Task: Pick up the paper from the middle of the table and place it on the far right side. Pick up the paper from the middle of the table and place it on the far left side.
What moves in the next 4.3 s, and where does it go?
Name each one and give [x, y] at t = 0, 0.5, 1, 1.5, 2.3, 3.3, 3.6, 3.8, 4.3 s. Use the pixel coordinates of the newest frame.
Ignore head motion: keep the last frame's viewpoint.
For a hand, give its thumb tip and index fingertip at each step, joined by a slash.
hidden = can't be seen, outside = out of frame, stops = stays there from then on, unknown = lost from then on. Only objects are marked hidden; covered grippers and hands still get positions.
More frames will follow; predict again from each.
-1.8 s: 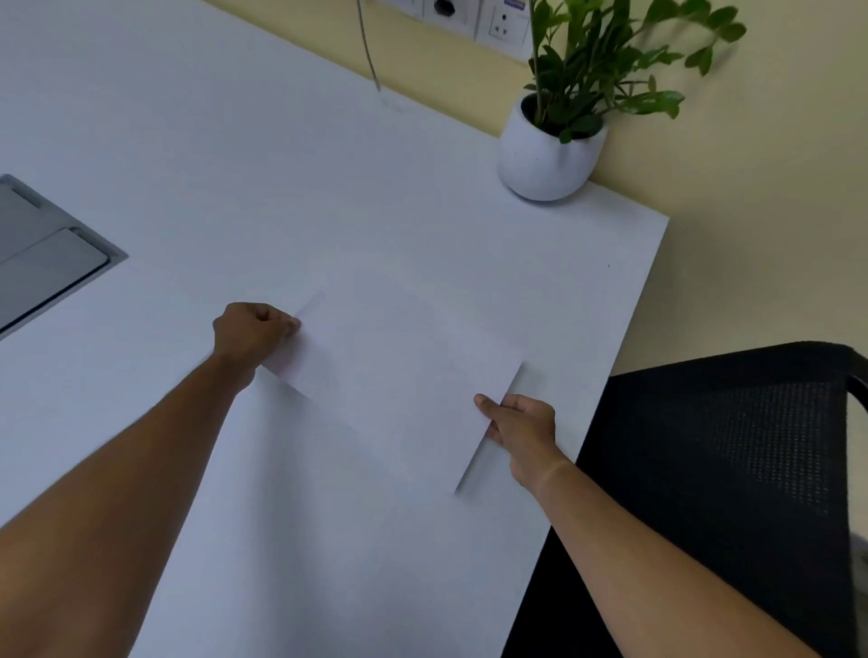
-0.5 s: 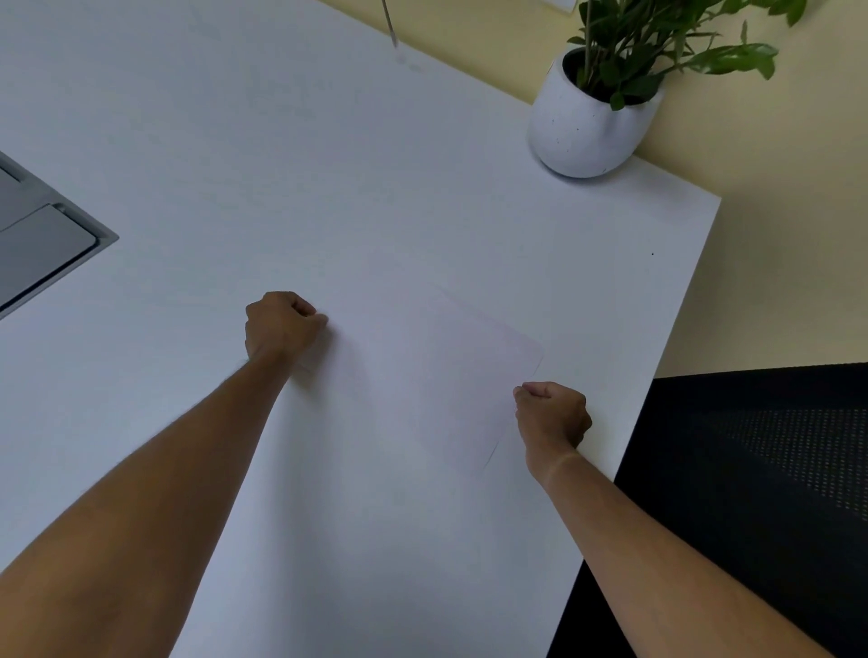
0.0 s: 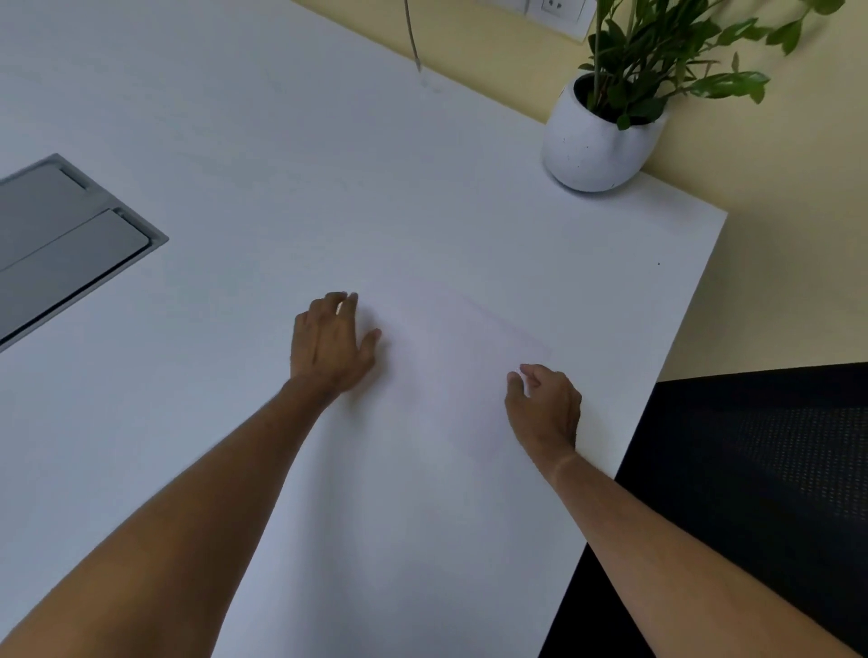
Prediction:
left hand: [372, 331]/[348, 296] [408, 359]/[351, 276] [369, 449]/[224, 326] unknown
right hand: [516, 375]/[521, 369] [449, 377]/[490, 301] [397, 425]/[442, 281] unknown

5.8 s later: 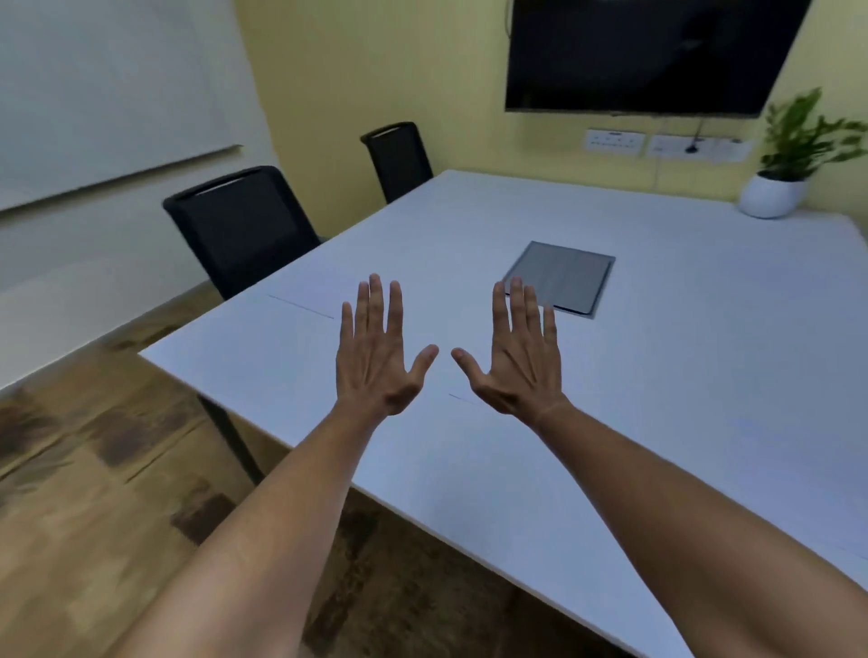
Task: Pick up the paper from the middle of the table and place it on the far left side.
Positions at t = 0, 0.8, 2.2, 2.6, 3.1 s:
white paper sheet: [505, 372] [505, 372] [509, 375] [508, 357] [483, 314]
left hand: [432, 341]/[390, 282] [491, 328]/[479, 290] [477, 348]/[475, 348] [471, 335]/[471, 333] [443, 297]/[440, 301]
right hand: [458, 346]/[504, 284] [514, 328]/[556, 299] [524, 373]/[554, 376] [542, 354]/[554, 363] [520, 310]/[519, 309]

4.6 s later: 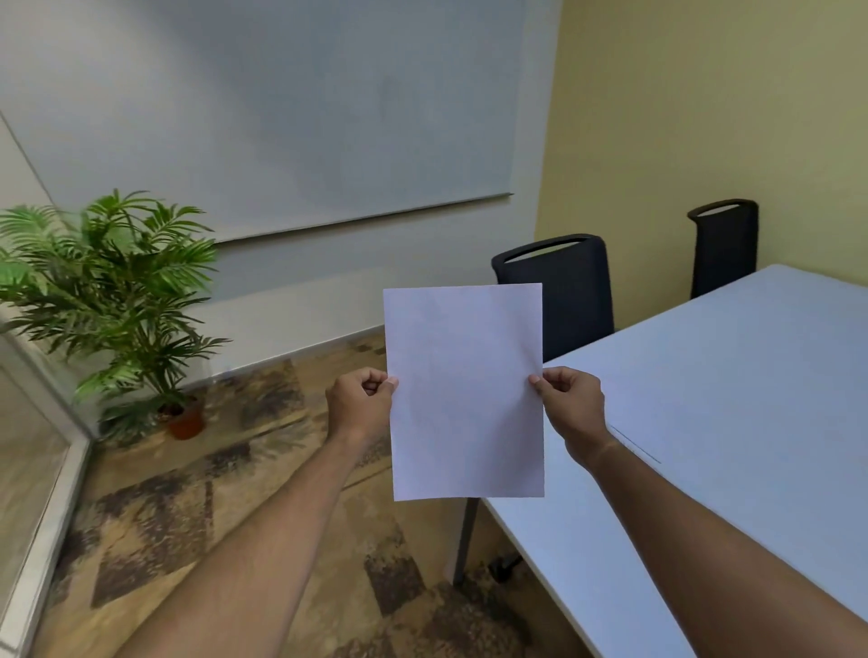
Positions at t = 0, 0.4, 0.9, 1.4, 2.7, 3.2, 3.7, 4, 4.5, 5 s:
white paper sheet: [467, 391] [416, 331] [412, 271] [433, 235] [592, 199] [664, 203] [745, 209] [781, 224] [801, 265] [798, 293]
left hand: [392, 379]/[394, 387] [359, 324]/[360, 328] [372, 267]/[371, 267] [407, 228]/[404, 227] [581, 187]/[577, 188] [658, 190]/[654, 191] [746, 190]/[744, 192] [790, 204]/[788, 204] [826, 248]/[824, 250] [824, 282]/[821, 282]
right hand: [532, 374]/[531, 379] [468, 316]/[464, 321] [454, 263]/[448, 266] [467, 236]/[461, 236] [616, 202]/[612, 202] [685, 210]/[680, 209] [767, 216]/[764, 214] [799, 232]/[796, 232] [802, 280]/[792, 282] [794, 305]/[785, 304]

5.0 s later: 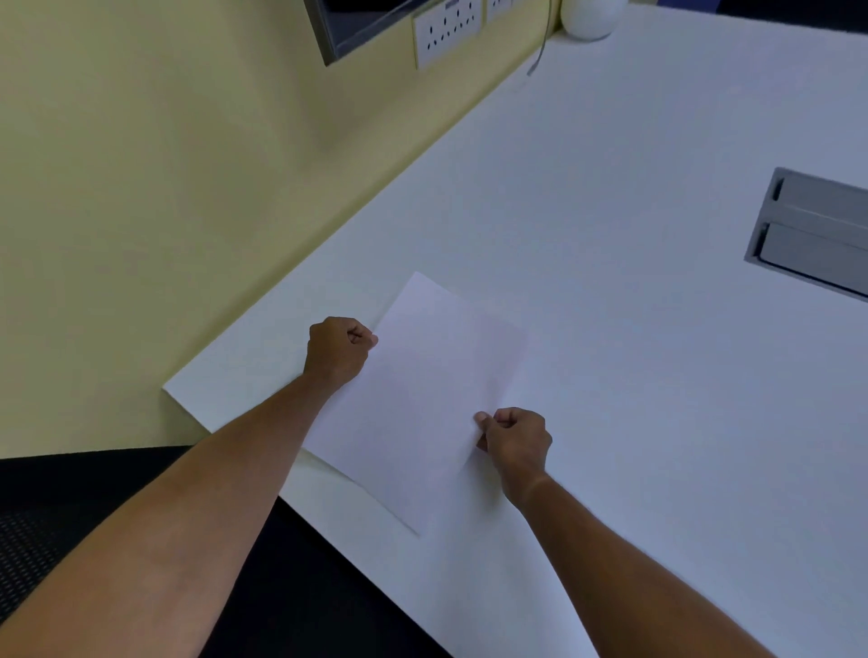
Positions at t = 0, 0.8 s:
right hand: [480, 418]/[486, 436] [472, 412]/[479, 417]

